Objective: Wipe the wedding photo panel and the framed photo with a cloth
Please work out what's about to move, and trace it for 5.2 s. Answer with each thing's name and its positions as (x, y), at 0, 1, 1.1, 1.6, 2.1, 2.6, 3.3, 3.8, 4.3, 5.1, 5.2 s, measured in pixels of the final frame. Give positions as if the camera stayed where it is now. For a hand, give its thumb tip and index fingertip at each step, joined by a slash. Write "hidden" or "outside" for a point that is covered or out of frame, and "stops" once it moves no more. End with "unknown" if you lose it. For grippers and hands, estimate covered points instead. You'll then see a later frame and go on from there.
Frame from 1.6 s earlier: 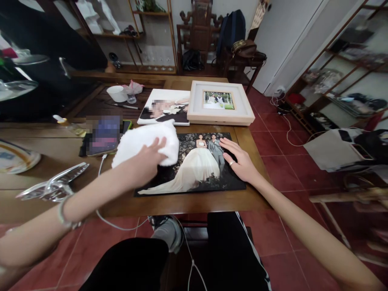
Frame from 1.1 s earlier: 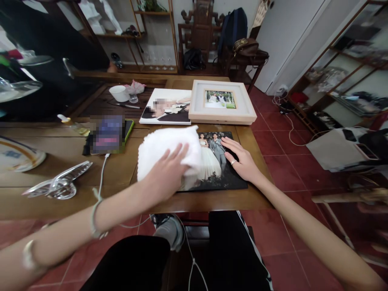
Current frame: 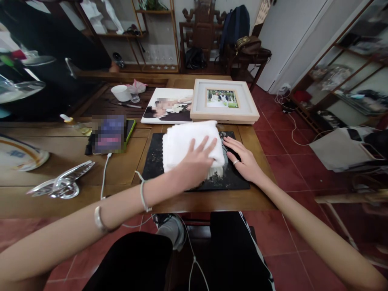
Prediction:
white folded cloth: (192, 148) (202, 169) (204, 184) (208, 152) (186, 160) (215, 130) (192, 142) (193, 152) (204, 177) (203, 198) (203, 193)
left hand: (204, 168)/(211, 164) (219, 193)/(221, 187) (224, 208)/(225, 200) (223, 172)/(226, 166) (208, 180)/(208, 178) (218, 140)/(223, 144) (205, 156)/(211, 152) (204, 171)/(215, 167) (224, 199)/(225, 193) (225, 223)/(227, 214) (224, 225)/(226, 218)
right hand: (227, 152)/(219, 142) (228, 151)/(219, 142) (229, 150)/(219, 142) (236, 146)/(227, 134) (224, 154)/(218, 144) (225, 155)/(219, 145) (228, 151)/(222, 137) (228, 152)/(222, 137) (230, 153)/(220, 139) stops

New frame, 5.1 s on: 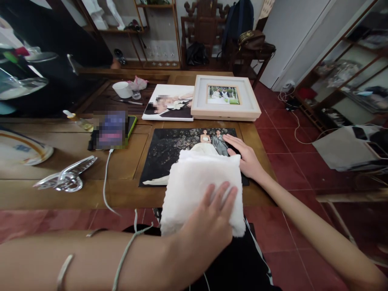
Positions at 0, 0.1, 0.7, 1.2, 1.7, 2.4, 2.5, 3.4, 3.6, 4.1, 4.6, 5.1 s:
white folded cloth: (203, 194) (203, 189) (193, 161) (185, 135) (199, 167) (196, 174) (193, 153) (177, 134) (175, 139) (178, 152) (178, 179) (165, 138)
left hand: (225, 218)/(226, 210) (223, 220)/(225, 214) (209, 181)/(212, 176) (193, 153)/(203, 151) (207, 191)/(214, 188) (208, 200)/(215, 196) (201, 175)/(211, 173) (181, 151)/(193, 151) (181, 158)/(191, 157) (180, 173)/(192, 172) (181, 205)/(187, 208) (171, 145)/(183, 146)

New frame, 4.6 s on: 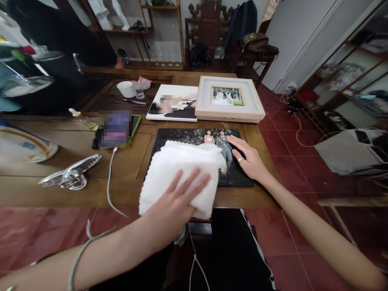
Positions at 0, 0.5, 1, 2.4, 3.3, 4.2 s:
white folded cloth: (181, 179) (169, 138) (163, 178) (161, 159) (169, 189) (204, 166)
left hand: (184, 206)/(190, 209) (175, 145)/(186, 147) (163, 209)/(176, 212) (165, 183)/(177, 183) (178, 219)/(191, 207) (215, 191)/(221, 187)

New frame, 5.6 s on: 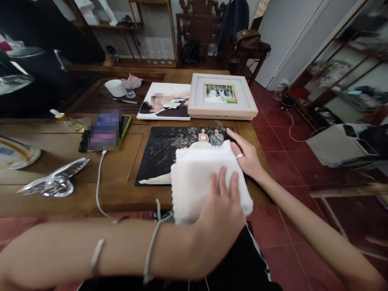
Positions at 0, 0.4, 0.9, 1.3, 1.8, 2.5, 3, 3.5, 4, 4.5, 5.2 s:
white folded cloth: (210, 182) (194, 134) (203, 125) (186, 136) (201, 175) (197, 173) (190, 131) (196, 172) (185, 148) (182, 142) (182, 168)
left hand: (236, 208)/(235, 196) (209, 147)/(215, 147) (211, 132)/(213, 138) (193, 150)/(200, 148) (221, 197)/(222, 190) (218, 195)/(218, 186) (200, 147)/(207, 145) (203, 203)/(210, 200) (193, 172)/(201, 169) (190, 161)/(199, 158) (193, 193)/(202, 188)
right hand: (232, 143)/(226, 130) (229, 146)/(222, 135) stops

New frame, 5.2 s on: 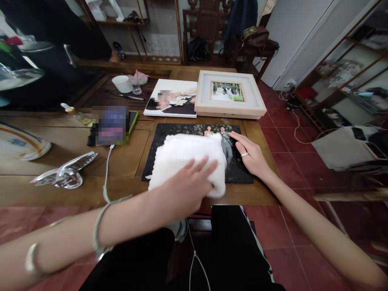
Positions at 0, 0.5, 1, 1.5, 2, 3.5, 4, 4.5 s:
white folded cloth: (188, 166) (182, 152) (182, 140) (174, 178) (176, 127) (177, 150) (165, 166) (168, 125)
left hand: (199, 191)/(207, 187) (193, 176)/(199, 174) (190, 158)/(197, 157) (188, 201)/(194, 196) (185, 144)/(193, 144) (181, 171)/(190, 173) (170, 188)/(177, 195) (171, 139)/(177, 146)

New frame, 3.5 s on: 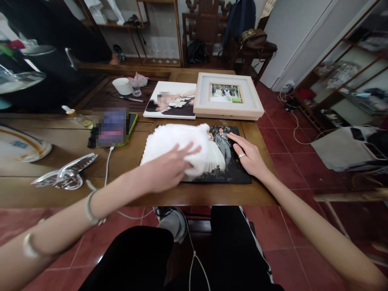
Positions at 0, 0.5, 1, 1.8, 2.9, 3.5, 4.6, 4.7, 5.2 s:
white folded cloth: (176, 151) (164, 167) (167, 126) (158, 134) (159, 134) (173, 143) (186, 139) (196, 158) (192, 139)
left hand: (180, 171)/(189, 174) (169, 189)/(176, 195) (170, 140)/(176, 147) (161, 135)/(162, 144) (162, 151)/(176, 154) (176, 160)/(191, 162) (197, 157)/(206, 157) (206, 182)/(214, 180) (204, 154)/(211, 152)

